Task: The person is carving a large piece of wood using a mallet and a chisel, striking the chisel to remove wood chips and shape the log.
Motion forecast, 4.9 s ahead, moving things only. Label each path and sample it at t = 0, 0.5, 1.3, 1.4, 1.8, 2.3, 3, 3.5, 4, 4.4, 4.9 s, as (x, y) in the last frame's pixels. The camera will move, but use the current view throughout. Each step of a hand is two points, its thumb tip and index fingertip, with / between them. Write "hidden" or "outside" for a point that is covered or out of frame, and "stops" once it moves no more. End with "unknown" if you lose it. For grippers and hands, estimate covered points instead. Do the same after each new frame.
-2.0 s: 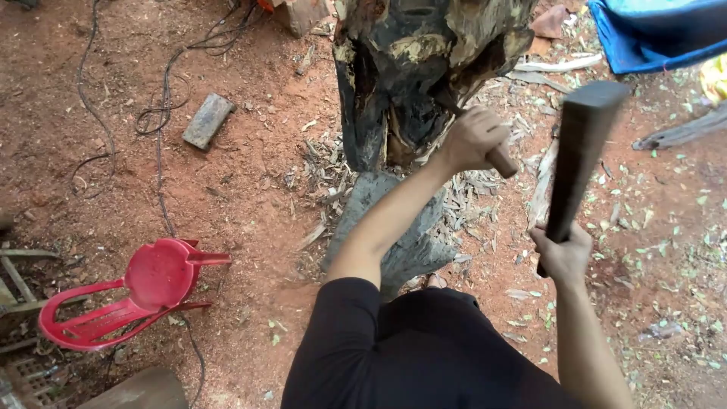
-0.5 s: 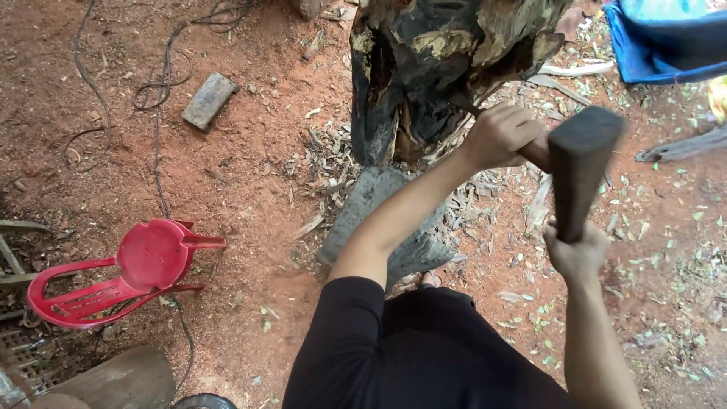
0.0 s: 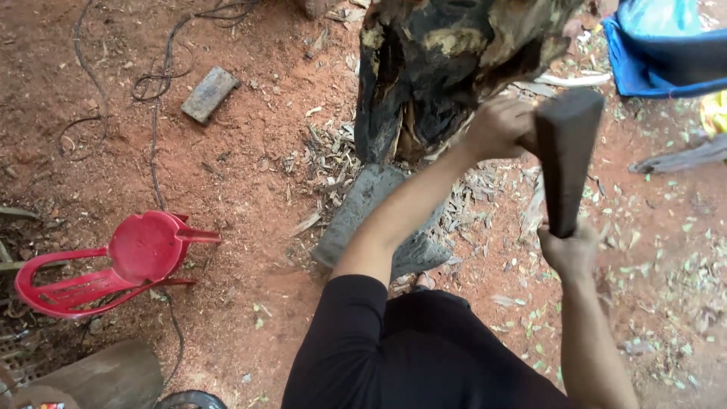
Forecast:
dark wooden mallet: (566, 165) (565, 170) (451, 271) (441, 268) (431, 274) (415, 224) (430, 217) (419, 264) (401, 203) (392, 200) (400, 236)
wooden-handled chisel: (507, 128) (506, 138) (416, 150) (416, 140) (439, 154) (432, 144) (452, 180) (411, 148) (414, 136) stops
left hand: (543, 125)/(532, 132) (532, 148)/(518, 140) (429, 150)/(415, 145) (428, 140)/(424, 133) (450, 153)/(453, 148) (446, 145)/(450, 135) (460, 203)/(468, 171) (421, 146)/(426, 145) (421, 136)/(428, 132) (423, 135)/(428, 124) (419, 133)/(424, 125)
right hand: (546, 229)/(554, 241) (550, 230)/(551, 227) (466, 301)/(471, 286) (455, 295)/(461, 278) (451, 264)/(456, 249) (440, 270)/(451, 256) (447, 265)/(458, 247) (443, 289)/(448, 270) (423, 252)/(434, 234) (412, 253)/(427, 236) (427, 256)/(434, 230)

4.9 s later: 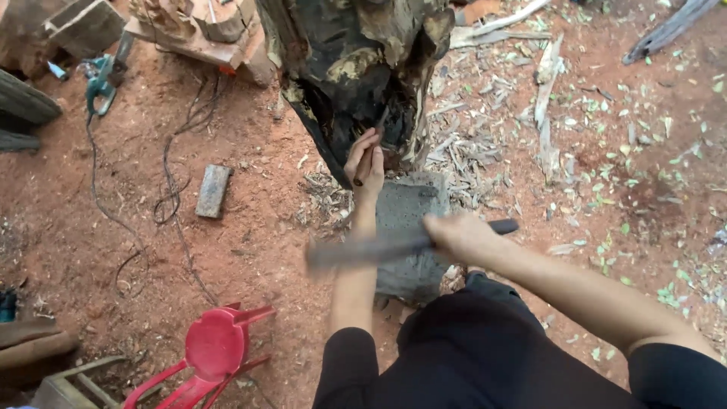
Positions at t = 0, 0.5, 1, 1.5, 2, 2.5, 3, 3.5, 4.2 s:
dark wooden mallet: (403, 243) (424, 244) (412, 273) (356, 229) (344, 303) (376, 243) (380, 279) (469, 250) (475, 234)
wooden-handled chisel: (371, 148) (461, 198) (365, 151) (365, 145) (369, 141) (401, 152) (410, 155) (404, 153) (408, 144)
left hand: (377, 145)/(377, 136) (472, 198)/(481, 189) (368, 149)/(368, 144) (366, 140)/(368, 134) (368, 136)/(372, 131) (411, 154)/(409, 143) (430, 148)/(430, 139) (428, 154)/(418, 154) (429, 144)/(422, 146)
right hand: (436, 250)/(431, 224) (465, 277)/(465, 251) (447, 288)/(436, 262) (405, 260)/(402, 241) (387, 273)/(377, 250) (418, 277)/(418, 254) (427, 295)/(420, 270) (487, 256)/(482, 237) (492, 225)/(495, 210)

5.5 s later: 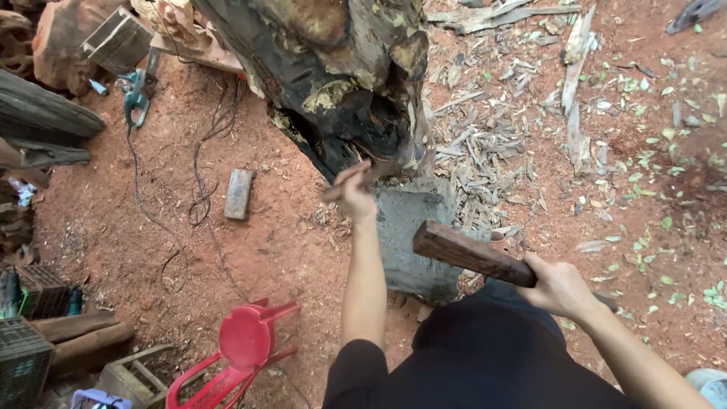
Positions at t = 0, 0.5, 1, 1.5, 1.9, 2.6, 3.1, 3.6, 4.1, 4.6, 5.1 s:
dark wooden mallet: (502, 266) (571, 230) (648, 254) (618, 241) (652, 291) (722, 293) outside outside outside outside outside
wooden-handled chisel: (358, 182) (417, 153) (441, 158) (456, 336) (481, 347) (515, 310) (630, 245) (584, 234) (537, 150) (535, 22) outside
left hand: (367, 166)/(368, 162) (386, 114)/(401, 121) (451, 158)/(447, 151) (468, 326)/(460, 319) (492, 342)/(493, 345) (530, 298)/(516, 297) (657, 237)/(637, 235) (598, 204)/(557, 222) (558, 145)/(527, 136) (542, 13)/outside outside
right hand: (518, 289)/(526, 272) (597, 265)/(599, 251) (656, 278)/(671, 282) (614, 251)/(631, 254) (656, 299)/(671, 296) outside outside outside outside outside outside

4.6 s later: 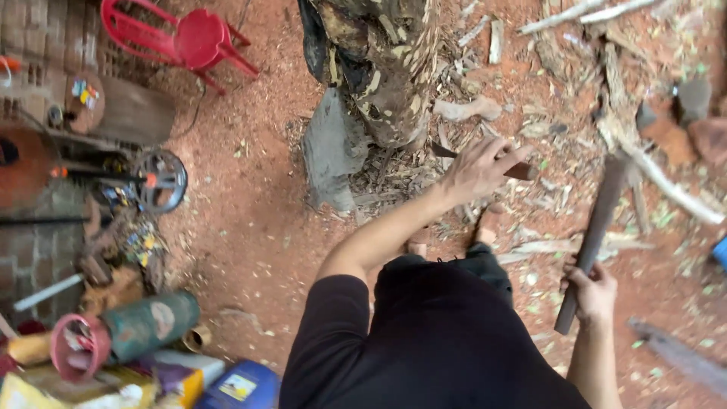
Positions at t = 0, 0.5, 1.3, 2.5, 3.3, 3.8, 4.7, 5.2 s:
dark wooden mallet: (593, 241) (665, 133) (680, 133) (720, 125) (679, 113) (563, 104) (704, 176) (642, 201)
wooden-handled chisel: (485, 161) (511, 93) (478, 93) (486, 56) (481, 65) (451, 151) (459, 100) (462, 92)
left hand: (506, 166)/(530, 150) (545, 93)/(556, 82) (513, 92)/(512, 83) (515, 47)/(509, 33) (505, 64)/(497, 44) (470, 141)/(466, 135) (492, 93)/(479, 93) (485, 88)/(477, 78)
right hand: (567, 268)/(572, 261) (628, 201)/(636, 204) (590, 172)/(598, 169) (698, 126)/(717, 124) (597, 141)/(616, 143) (538, 183)/(545, 184) (597, 182)/(608, 179) (570, 175)/(572, 185)

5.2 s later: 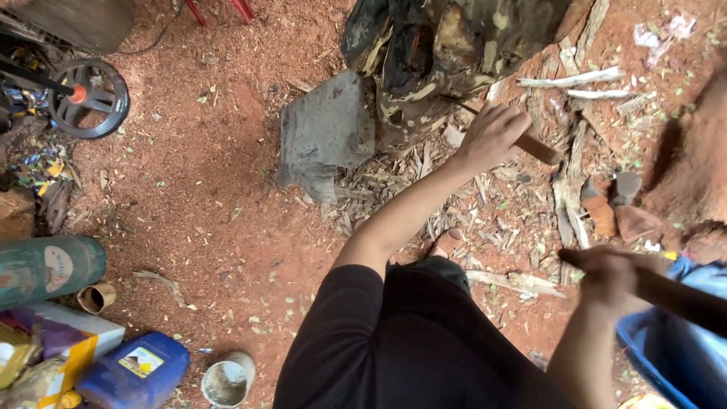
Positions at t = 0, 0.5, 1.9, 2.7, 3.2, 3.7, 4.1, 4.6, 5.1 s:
dark wooden mallet: (653, 287) (662, 280) (650, 179) (617, 279) (544, 230) (578, 180) (650, 260) (649, 252) (548, 224)
wooden-handled chisel: (508, 132) (514, 113) (511, 155) (509, 147) (515, 134) (520, 114) (509, 115) (511, 111) (452, 200)
left hand: (529, 136)/(529, 125) (529, 121)/(533, 105) (551, 160)/(544, 167) (549, 168)/(545, 165) (532, 141)/(546, 134) (536, 106)/(545, 103) (524, 119)/(539, 93) (519, 114)/(532, 97) (474, 207)/(478, 194)
right hand: (590, 243)/(594, 255) (624, 245)/(636, 254) (587, 235)/(594, 244) (563, 271)/(562, 275) (527, 240)/(536, 239) (543, 244)/(541, 251) (645, 239)/(647, 246) (634, 235)/(640, 248) (519, 269)/(522, 272)

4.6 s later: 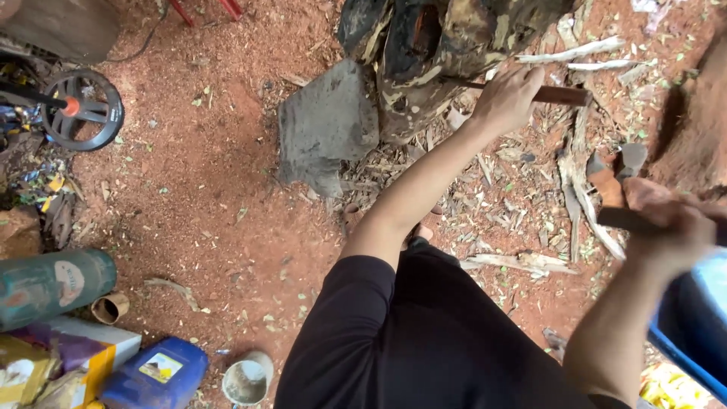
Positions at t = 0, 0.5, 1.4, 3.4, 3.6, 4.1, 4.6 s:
dark wooden mallet: (676, 225) (567, 204) (569, 189) (554, 138) (573, 165) (660, 196) (553, 147)
wooden-handled chisel: (523, 91) (467, 187) (512, 108) (491, 95) (450, 149) (504, 136) (492, 106)
left hand: (531, 93)/(545, 74) (489, 192)/(492, 179) (533, 108)/(532, 100) (514, 109)/(511, 92) (469, 170)/(465, 167) (527, 151)/(524, 142) (513, 122)/(516, 98)
right hand: (660, 209)/(667, 222) (539, 251)/(543, 254) (543, 223)/(548, 226) (520, 206)/(527, 211) (533, 221)/(540, 226) (591, 240)/(600, 246) (520, 205)/(528, 208)

